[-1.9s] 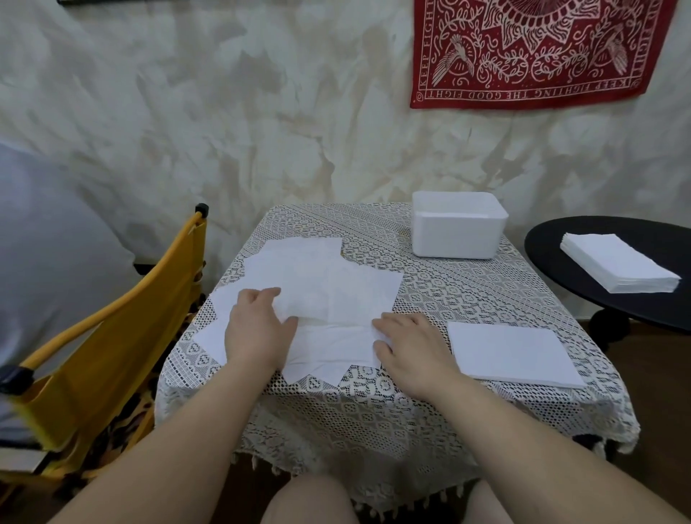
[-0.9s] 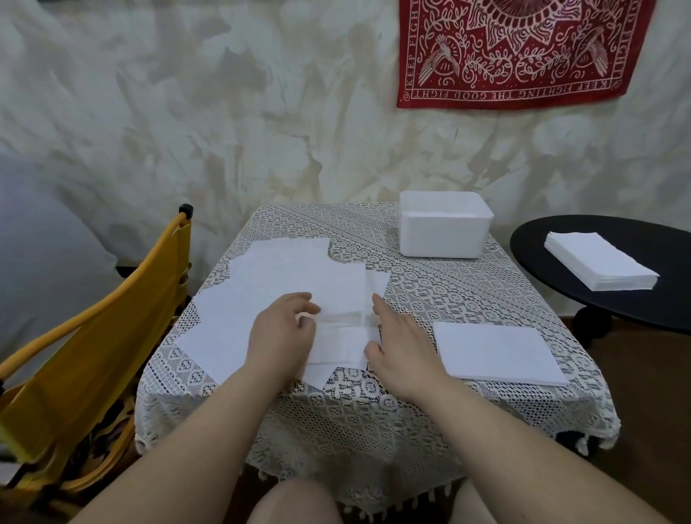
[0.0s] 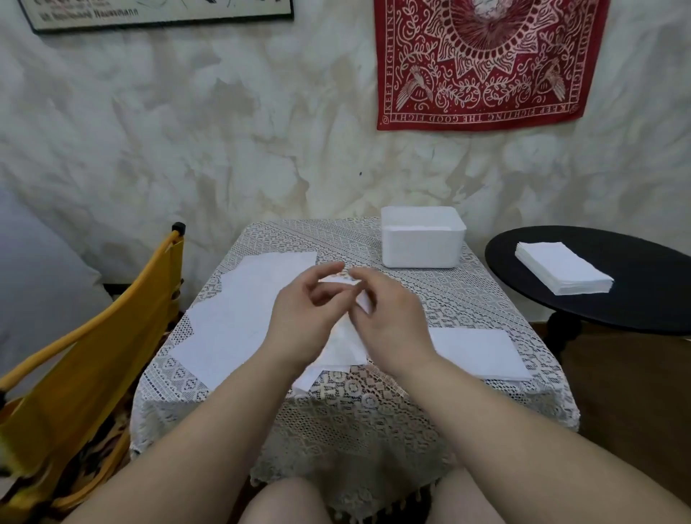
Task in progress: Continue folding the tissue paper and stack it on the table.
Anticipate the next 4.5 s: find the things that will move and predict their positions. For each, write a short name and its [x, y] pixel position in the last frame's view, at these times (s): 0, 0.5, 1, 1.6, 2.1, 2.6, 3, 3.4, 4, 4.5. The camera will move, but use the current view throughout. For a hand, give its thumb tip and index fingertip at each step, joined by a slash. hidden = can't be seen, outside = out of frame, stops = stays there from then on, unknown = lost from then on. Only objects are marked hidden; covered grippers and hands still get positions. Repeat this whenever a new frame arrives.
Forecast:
white tissue sheet: [343, 319] [480, 344] [483, 285] [470, 352] stops
left hand: [353, 292]/[349, 266] [429, 308]/[434, 310] [436, 290]/[440, 288] [428, 369]/[431, 368] [433, 375]/[423, 353] [429, 371]/[425, 367] [425, 368]/[425, 369] [393, 356]/[391, 342] [251, 323]/[248, 309] [274, 308]/[270, 294]
right hand: [346, 298]/[344, 267] [509, 299]/[504, 284] [547, 291]/[536, 289] [521, 370]/[511, 366] [511, 370]/[523, 359] [510, 372]/[523, 380] [514, 379]/[516, 386] [444, 358]/[442, 348] [306, 310]/[307, 300] [295, 305]/[301, 292]

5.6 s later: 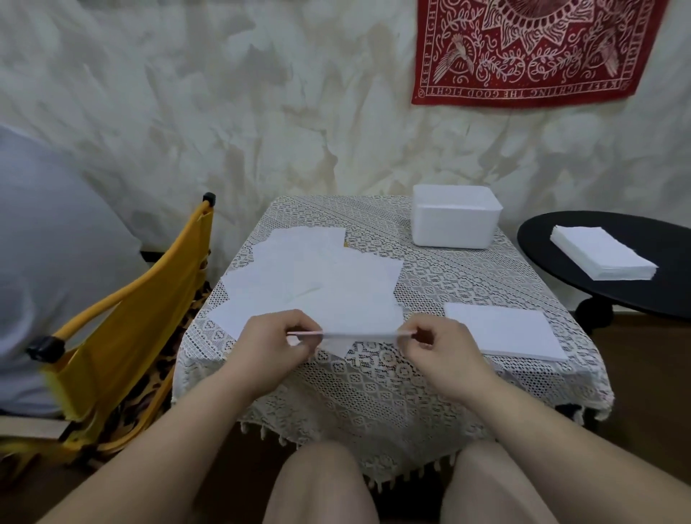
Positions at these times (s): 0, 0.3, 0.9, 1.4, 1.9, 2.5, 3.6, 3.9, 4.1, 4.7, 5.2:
white tissue sheet: [354, 324] [355, 348] [368, 331] [498, 278] [503, 325] stops
left hand: [314, 338]/[318, 340] [322, 345]/[319, 311] [334, 343]/[333, 342] [452, 294]/[454, 293] [471, 347]/[463, 326] [468, 347]/[457, 324] [464, 348]/[458, 342] [463, 342]/[457, 347] [461, 345]/[457, 348] [323, 316]/[319, 304] [310, 282]/[304, 271]
right hand: [399, 338]/[400, 347] [411, 334]/[419, 324] [407, 339]/[401, 334] [552, 295]/[543, 287] [556, 355]/[546, 344] [555, 353]/[546, 345] [546, 352]/[550, 344] [550, 351]/[550, 347] [547, 352]/[549, 350] [401, 318]/[399, 306] [363, 295]/[361, 286]

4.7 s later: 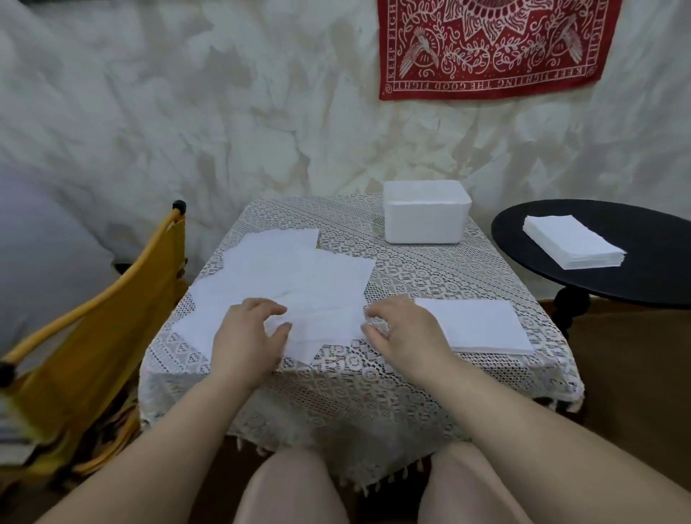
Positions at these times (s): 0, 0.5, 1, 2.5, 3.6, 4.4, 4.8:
white tissue sheet: [211, 322] [225, 309] [305, 277] [266, 327] [448, 288] [466, 311] [470, 318]
left hand: [286, 321]/[283, 310] [276, 287]/[271, 276] [313, 292]/[314, 291] [233, 328]/[237, 329] [399, 287]/[392, 283] [418, 308]/[414, 311] [424, 314]/[417, 315]
right hand: [363, 320]/[363, 307] [328, 297]/[327, 288] [357, 301]/[355, 292] [289, 333]/[289, 309] [503, 288]/[508, 255] [517, 310]/[517, 297] [520, 316]/[520, 304]

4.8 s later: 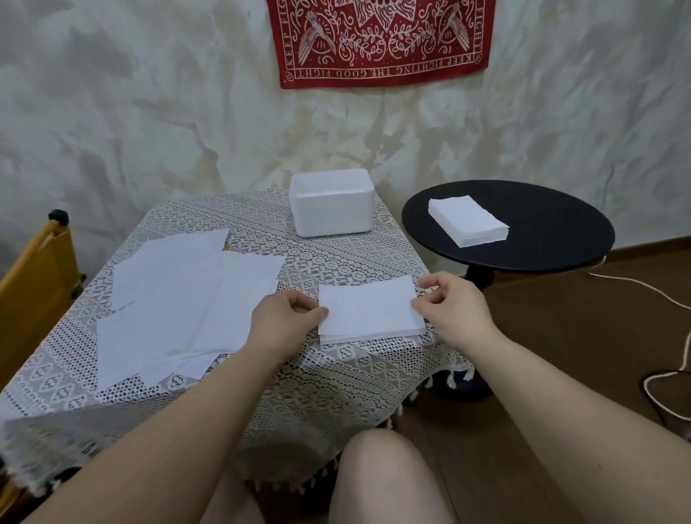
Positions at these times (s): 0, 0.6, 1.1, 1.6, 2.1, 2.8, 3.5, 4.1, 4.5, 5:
white tissue sheet: [369, 307] [369, 310] [365, 315] [364, 316] [361, 316] [312, 327] stops
white tissue sheet: [235, 303] [235, 303] [235, 303] [235, 303] [235, 303] [224, 311] [219, 319] [215, 314] [181, 305] [157, 317]
left hand: [325, 308]/[318, 311] [330, 333]/[320, 313] [325, 337]/[322, 324] [324, 338]/[323, 328] [325, 338]/[325, 330] [194, 351]/[184, 324] [187, 351]/[184, 335] [180, 348]/[184, 340] [134, 304]/[133, 313] [104, 277]/[95, 260]
right hand: [415, 299]/[415, 287] [423, 304]/[423, 305] [416, 331]/[423, 327] [413, 328]/[421, 328] [413, 332]/[417, 329] [231, 336]/[239, 309] [254, 332]/[244, 319] [238, 328]/[229, 322] [210, 302]/[211, 270] [180, 307]/[191, 271]

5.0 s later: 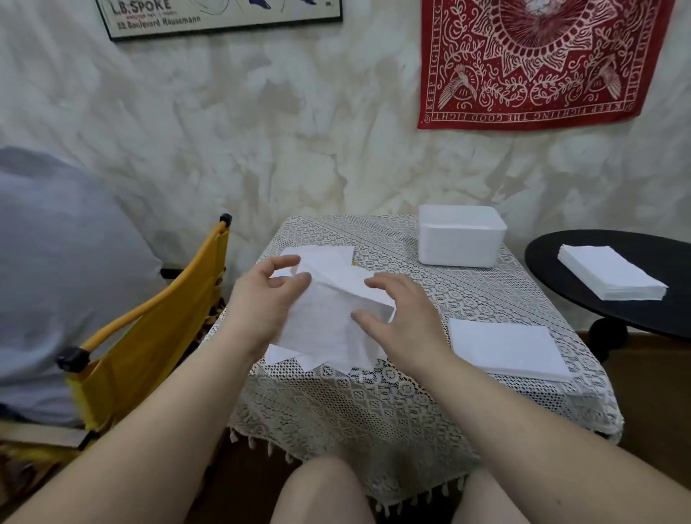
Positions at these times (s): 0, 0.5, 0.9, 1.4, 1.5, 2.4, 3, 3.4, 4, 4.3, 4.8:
white tissue sheet: [335, 313] [345, 325] [378, 350] [393, 341] [408, 339] [491, 343] stops
left hand: [309, 274]/[302, 260] [322, 296]/[326, 286] [345, 311]/[351, 314] [351, 312]/[352, 308] [365, 310]/[368, 309] [461, 359]/[464, 354] [466, 366]/[459, 347] [467, 367]/[461, 350] [464, 360]/[462, 352] [464, 360]/[462, 356] [460, 360]/[461, 358]
right hand: [356, 308]/[363, 280] [368, 309]/[364, 307] [358, 314]/[356, 307] [441, 312]/[429, 315] [460, 310]/[450, 312] [567, 374]/[557, 363] [561, 374]/[560, 356] [559, 375]/[560, 362] [559, 378]/[559, 373] [558, 381]/[559, 380] [559, 381]/[564, 389]

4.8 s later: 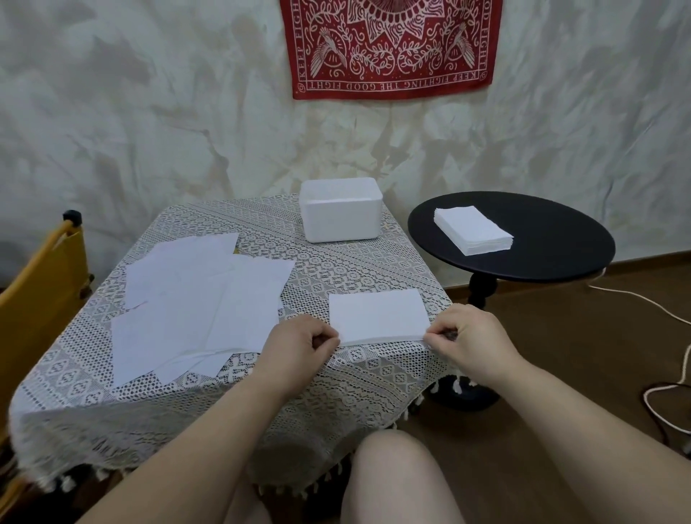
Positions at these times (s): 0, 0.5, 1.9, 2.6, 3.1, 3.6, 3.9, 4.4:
bunch of white tissue sheets: [178, 264] [178, 264] [183, 264] [158, 188] [211, 326] [199, 354] [198, 349] [218, 335]
left hand: [335, 336]/[337, 335] [237, 317]/[240, 302] [151, 261]/[139, 249] [99, 180]/[107, 188] [158, 315]/[155, 321] [121, 373]/[100, 372] [138, 387]/[115, 385] [199, 368]/[219, 351]
right hand: [424, 339]/[427, 345] [306, 312]/[307, 313] [212, 248]/[203, 227] [207, 173]/[196, 158] [263, 299]/[256, 288] [247, 354]/[247, 329] [260, 356]/[256, 335] [265, 359]/[258, 331]

